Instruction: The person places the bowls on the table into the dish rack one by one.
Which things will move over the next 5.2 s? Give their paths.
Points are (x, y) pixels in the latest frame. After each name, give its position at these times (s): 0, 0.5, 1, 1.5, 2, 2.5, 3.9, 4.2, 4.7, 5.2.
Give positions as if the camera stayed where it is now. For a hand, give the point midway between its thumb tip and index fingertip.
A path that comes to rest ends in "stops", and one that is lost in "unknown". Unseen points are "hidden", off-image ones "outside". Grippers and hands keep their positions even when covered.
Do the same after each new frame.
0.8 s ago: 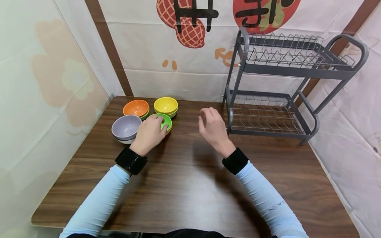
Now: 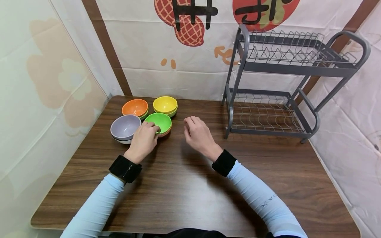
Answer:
green plastic bowl: (158, 122) (157, 122) (158, 122) (159, 119) (174, 116) (187, 115) (223, 111) (246, 104) (252, 94) (241, 93)
left hand: (152, 133) (153, 133) (154, 132) (154, 128) (166, 126) (176, 126) (201, 112) (208, 112) (215, 114) (219, 117)
right hand: (177, 125) (175, 128) (176, 129) (177, 127) (183, 125) (189, 127) (225, 122) (246, 117) (251, 99) (239, 92)

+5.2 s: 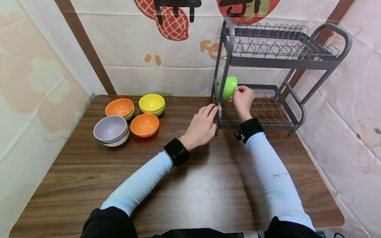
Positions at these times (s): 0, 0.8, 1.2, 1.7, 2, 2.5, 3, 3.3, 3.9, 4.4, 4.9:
left hand: (208, 114) (209, 116) (209, 116) (210, 116) (209, 116) (209, 116) (209, 116) (210, 116) (208, 114) (198, 117) (194, 118)
right hand: (227, 88) (222, 89) (221, 90) (221, 91) (219, 91) (219, 92) (218, 92) (218, 92) (222, 96) (214, 110) (205, 113)

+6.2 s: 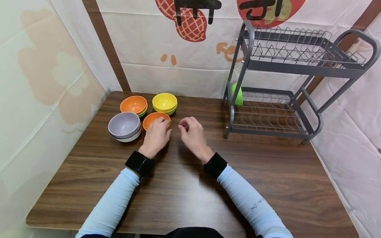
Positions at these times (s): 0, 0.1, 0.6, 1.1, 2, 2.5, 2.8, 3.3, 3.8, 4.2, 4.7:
orange plastic bowl: (156, 121) (156, 121) (156, 121) (157, 122) (172, 118) (181, 117) (184, 117) (190, 117) (200, 115) (203, 116) (227, 113)
left hand: (163, 126) (162, 127) (159, 130) (159, 129) (172, 127) (179, 126) (182, 127) (184, 127) (188, 124) (197, 118) (205, 113)
right hand: (172, 125) (172, 125) (171, 126) (173, 125) (182, 122) (187, 122) (188, 123) (190, 126) (195, 126) (202, 125) (227, 124)

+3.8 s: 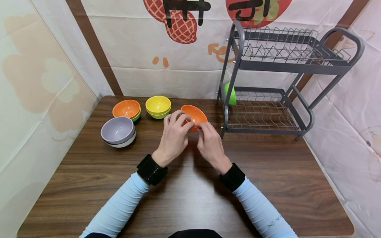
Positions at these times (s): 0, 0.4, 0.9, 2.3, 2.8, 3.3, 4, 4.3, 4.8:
orange plastic bowl: (194, 117) (197, 118) (220, 114) (249, 90) (244, 91) stops
left hand: (182, 126) (191, 119) (198, 114) (220, 119) stops
right hand: (189, 128) (197, 126) (221, 124) (247, 90) (242, 91) (244, 93) (243, 94) stops

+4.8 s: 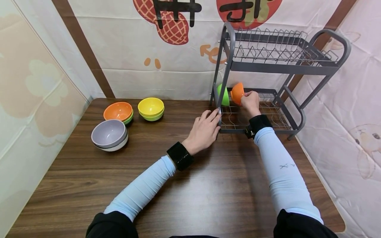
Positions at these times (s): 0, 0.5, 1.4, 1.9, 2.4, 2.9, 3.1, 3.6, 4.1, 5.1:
left hand: (212, 121) (213, 121) (200, 123) (196, 122) (176, 119) (127, 123) (117, 129) (114, 136) (114, 137) (116, 133)
right hand: (235, 98) (235, 98) (223, 107) (213, 112) (192, 116) (162, 125) (154, 127) (141, 135) (143, 137) (148, 132)

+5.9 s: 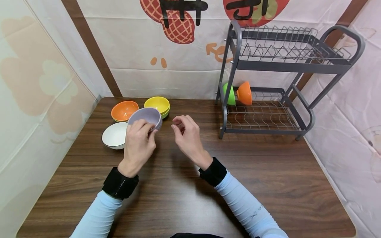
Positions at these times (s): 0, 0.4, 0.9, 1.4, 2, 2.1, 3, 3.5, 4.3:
lavender bowl: (145, 119) (160, 117) (180, 115) (191, 114) (208, 114) (211, 114) (257, 101) (265, 92) (262, 90)
left hand: (148, 128) (161, 128) (178, 127) (186, 126) (197, 118) (197, 112) (220, 114) stops
right hand: (165, 124) (173, 122) (182, 122) (188, 126) (202, 126) (207, 125) (256, 110) (263, 95) (261, 89)

